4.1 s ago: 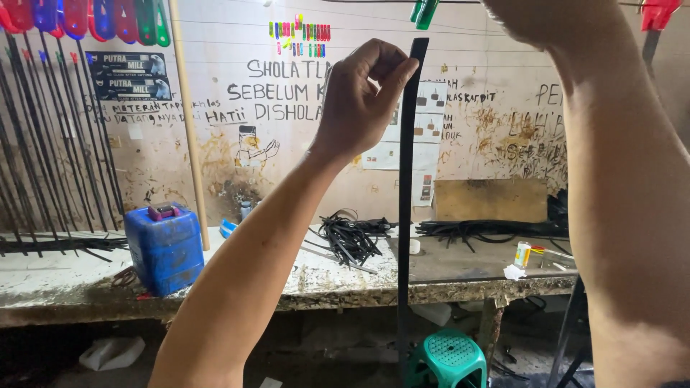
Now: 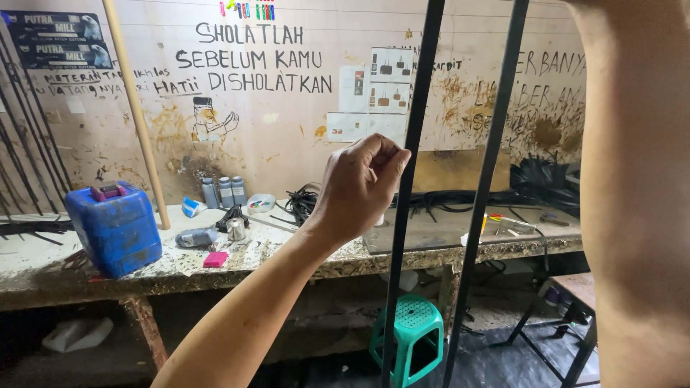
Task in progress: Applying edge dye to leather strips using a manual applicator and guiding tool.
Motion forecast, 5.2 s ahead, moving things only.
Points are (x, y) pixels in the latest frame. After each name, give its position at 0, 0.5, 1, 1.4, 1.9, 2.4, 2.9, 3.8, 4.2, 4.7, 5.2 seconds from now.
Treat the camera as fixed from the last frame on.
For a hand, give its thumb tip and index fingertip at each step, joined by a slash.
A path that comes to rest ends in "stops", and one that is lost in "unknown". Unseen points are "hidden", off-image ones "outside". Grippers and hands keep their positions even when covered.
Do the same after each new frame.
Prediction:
left hand: (405, 161)/(402, 170) (404, 169)/(400, 179) (338, 227)/(340, 240) (191, 326)/(212, 326) (98, 350)/(116, 352) (81, 279)/(93, 277) outside/(4, 273) outside outside outside (8, 217)/(10, 218)

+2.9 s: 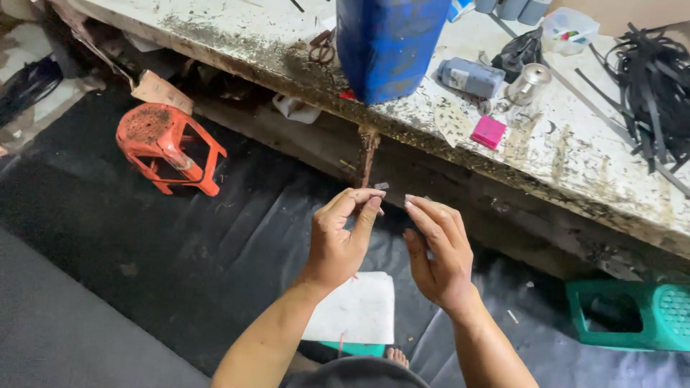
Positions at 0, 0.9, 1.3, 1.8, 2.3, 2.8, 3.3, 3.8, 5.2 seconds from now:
left hand: (377, 197)/(386, 193) (212, 66)/(223, 73) outside outside outside outside outside outside outside
right hand: (410, 229)/(407, 206) (235, 79)/(232, 62) outside outside outside outside outside outside outside

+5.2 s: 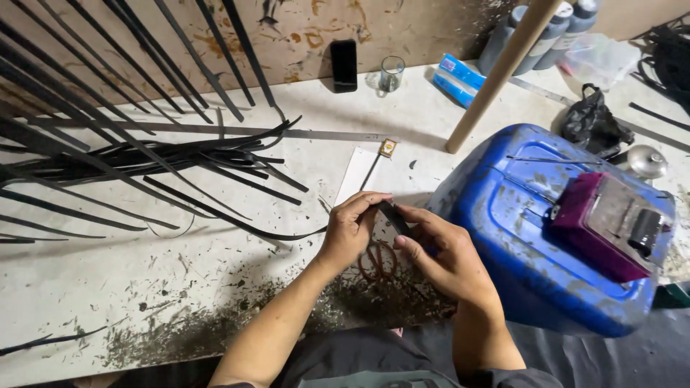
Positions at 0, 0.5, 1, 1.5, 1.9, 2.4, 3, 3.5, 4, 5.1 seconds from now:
long black leather strip: (313, 233) (435, 233) (435, 245) (450, 249) (480, 272) (500, 285) (512, 280) (530, 279) (540, 267) (591, 269)
left hand: (378, 204)/(392, 197) (429, 210)/(440, 210) (445, 245)/(442, 240) (473, 303)/(461, 308) (461, 269)/(454, 270) (500, 285)/(505, 276) (478, 270)/(486, 267) (538, 287)/(545, 278) (500, 247)/(505, 241) (575, 261)/(569, 248)
right hand: (400, 238)/(397, 210) (442, 251)/(463, 195) (448, 265)/(452, 257) (474, 282)/(477, 269) (510, 305)/(511, 285) (511, 302)/(514, 289) (544, 307)/(548, 290) (529, 301)/(531, 286) (580, 308)/(579, 291) (609, 302)/(611, 284)

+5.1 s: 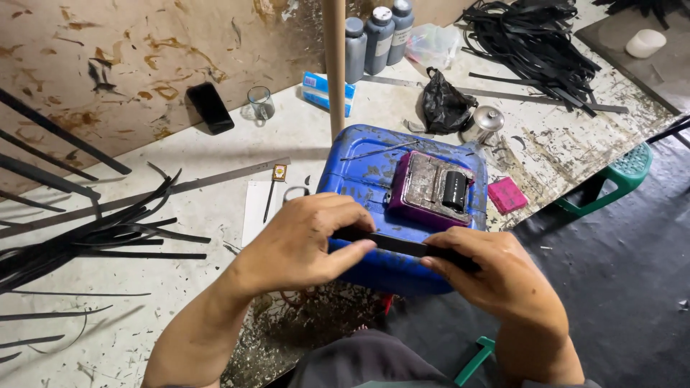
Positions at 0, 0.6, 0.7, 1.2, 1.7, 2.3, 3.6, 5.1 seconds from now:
long black leather strip: (397, 245) (436, 214) (438, 208) (438, 179) (386, 107) (394, 109) (395, 118) (424, 174)
left hand: (373, 244)/(369, 234) (434, 217)/(429, 208) (422, 206)/(414, 201) (423, 165)/(411, 163) (476, 162)/(470, 174) (486, 173)/(488, 176) (481, 181)/(484, 176) (403, 171)/(400, 166)
right hand: (424, 265)/(423, 248) (443, 224)/(441, 215) (459, 219)/(457, 212) (452, 197)/(454, 188) (478, 185)/(484, 192) (484, 192)/(500, 202) (487, 192)/(503, 204) (451, 182)/(452, 182)

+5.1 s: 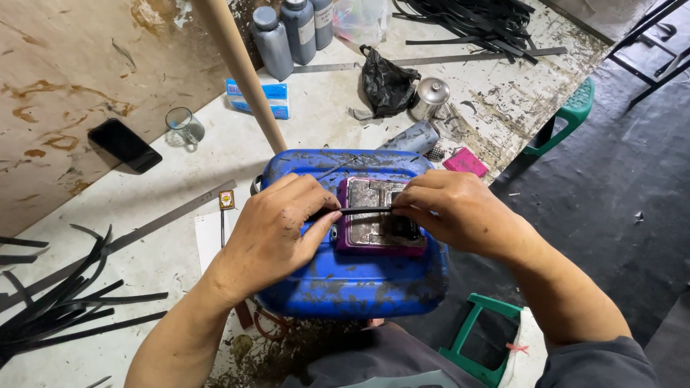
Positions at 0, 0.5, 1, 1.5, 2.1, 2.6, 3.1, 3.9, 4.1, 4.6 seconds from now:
long black leather strip: (364, 210) (378, 210) (401, 210) (407, 209) stops
left hand: (339, 215)/(335, 210) (353, 213)/(355, 209) (377, 211)/(376, 211) (396, 211)/(384, 212) (389, 211)/(390, 219) (388, 213)/(388, 221) (389, 212)/(388, 222) (392, 212)/(390, 222) (391, 212)/(390, 221) (387, 211)/(387, 221)
right hand: (397, 210)/(398, 208) (414, 211)/(416, 210) (439, 212)/(441, 210) (430, 216)/(430, 207) (444, 210)/(448, 209) (447, 212)/(453, 211) (442, 213)/(446, 213) (416, 212)/(421, 213) (437, 215)/(442, 215) (443, 216)/(448, 217)

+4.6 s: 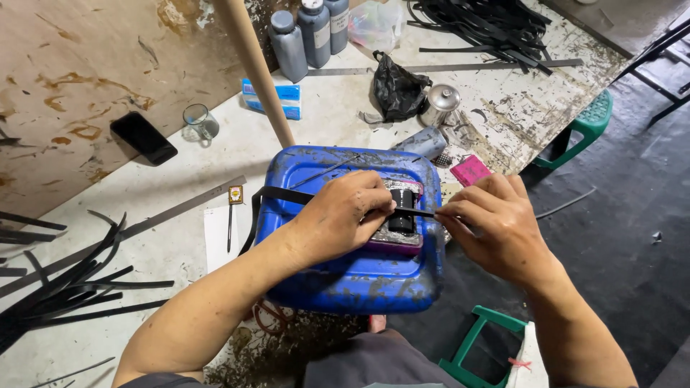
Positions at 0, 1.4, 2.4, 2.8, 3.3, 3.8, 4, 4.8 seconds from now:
right hand: (438, 213)/(444, 214) (417, 209)/(422, 212) (423, 217)/(425, 213) (451, 223)/(458, 223) (438, 218)/(443, 220) (446, 224)/(460, 227) (446, 225)/(456, 225) (421, 215)/(430, 218)

